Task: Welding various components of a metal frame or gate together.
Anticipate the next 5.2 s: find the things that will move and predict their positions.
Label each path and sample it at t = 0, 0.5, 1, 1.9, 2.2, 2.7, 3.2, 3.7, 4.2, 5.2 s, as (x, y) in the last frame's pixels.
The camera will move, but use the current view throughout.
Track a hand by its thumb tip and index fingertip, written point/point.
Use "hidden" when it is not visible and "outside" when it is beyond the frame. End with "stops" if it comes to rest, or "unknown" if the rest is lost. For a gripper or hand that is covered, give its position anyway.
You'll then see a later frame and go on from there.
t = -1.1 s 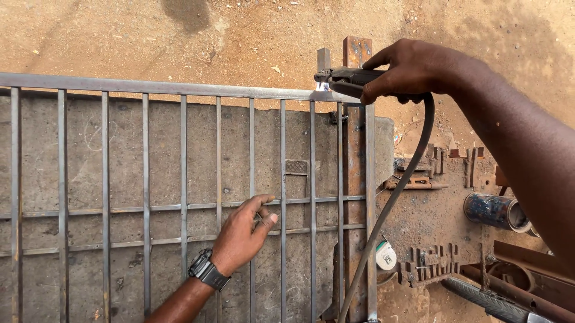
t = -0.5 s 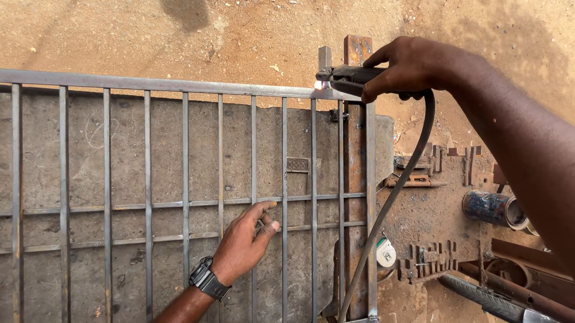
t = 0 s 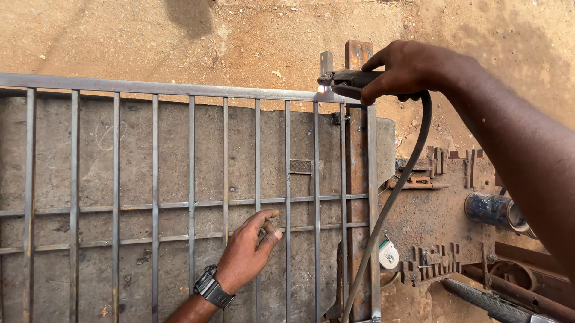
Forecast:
welding electrode holder with cable: (361, 83) (362, 82) (361, 86) (359, 86) (360, 88) (361, 91) (357, 97) (359, 107) (397, 92) outside
left hand: (278, 235)/(275, 214) (278, 238)/(275, 216) (279, 236)/(276, 215) (283, 237)/(278, 216) (286, 240)/(282, 219) (285, 241)/(281, 220) (284, 242)/(280, 221) (277, 244)/(273, 222) (220, 283)/(212, 254) (241, 319)/(244, 315)
right hand: (369, 102)/(371, 73) (369, 100)/(373, 75) (368, 103)/(371, 79) (366, 108)/(370, 76) (366, 110)/(368, 78) (367, 116)/(369, 85) (365, 129)/(367, 92) (365, 147)/(367, 104) (376, 139)/(415, 94) outside

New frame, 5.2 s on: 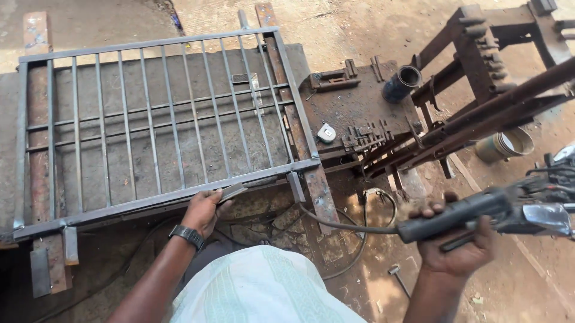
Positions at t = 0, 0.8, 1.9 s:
welding electrode holder with cable: (460, 216) (415, 168) (294, 256)
short angle iron piece: (232, 192) (403, 107) outside
left hand: (220, 190)/(223, 193) (397, 121)/(395, 120) outside
right hand: (474, 217)/(447, 194) (401, 176)/(410, 183) (301, 275)/(298, 270)

